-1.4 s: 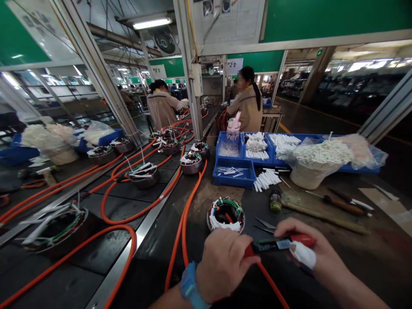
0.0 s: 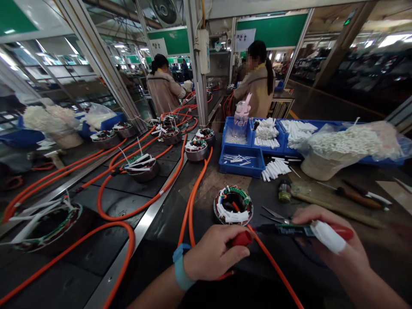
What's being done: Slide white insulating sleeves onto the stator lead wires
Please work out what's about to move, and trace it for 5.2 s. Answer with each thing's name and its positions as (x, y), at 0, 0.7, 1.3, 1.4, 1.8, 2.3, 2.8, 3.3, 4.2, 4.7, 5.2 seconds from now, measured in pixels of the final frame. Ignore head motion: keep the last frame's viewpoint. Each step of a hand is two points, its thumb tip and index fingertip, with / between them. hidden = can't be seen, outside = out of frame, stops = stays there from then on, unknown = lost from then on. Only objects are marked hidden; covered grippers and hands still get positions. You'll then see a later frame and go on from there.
wired stator with orange cable: (233, 208) (233, 208) (235, 210) (233, 208) (199, 183) (192, 167) stops
red and black marker pen: (303, 230) (293, 227) (272, 197) stops
red marker cap: (241, 239) (270, 227) hidden hidden hidden hidden hidden hidden hidden hidden hidden
left hand: (250, 252)/(253, 242) (269, 243)/(269, 217) (236, 208)/(236, 219) (228, 202)/(231, 215) (171, 169)/(192, 179) (184, 162)/(187, 167) (188, 164)/(189, 170) (184, 167)/(189, 164) stops
right hand: (310, 224)/(296, 225) (306, 220)/(293, 223) (292, 270)/(285, 250) (292, 281)/(284, 262) unknown

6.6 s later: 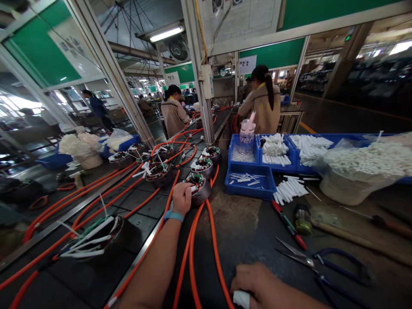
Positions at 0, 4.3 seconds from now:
left hand: (189, 188)/(194, 187) (187, 206)/(180, 206)
right hand: (239, 300)/(234, 302) (248, 273)/(240, 267)

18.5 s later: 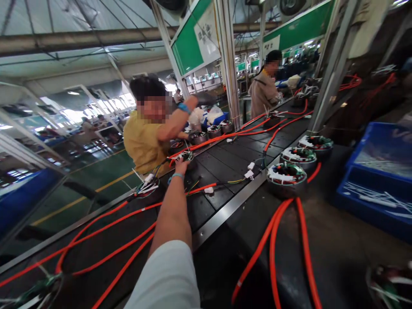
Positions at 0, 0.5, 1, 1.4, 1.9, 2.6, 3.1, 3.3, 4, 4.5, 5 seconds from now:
stator with loose white leads and orange cable: (393, 290) (407, 297) outside outside outside outside outside outside outside outside outside

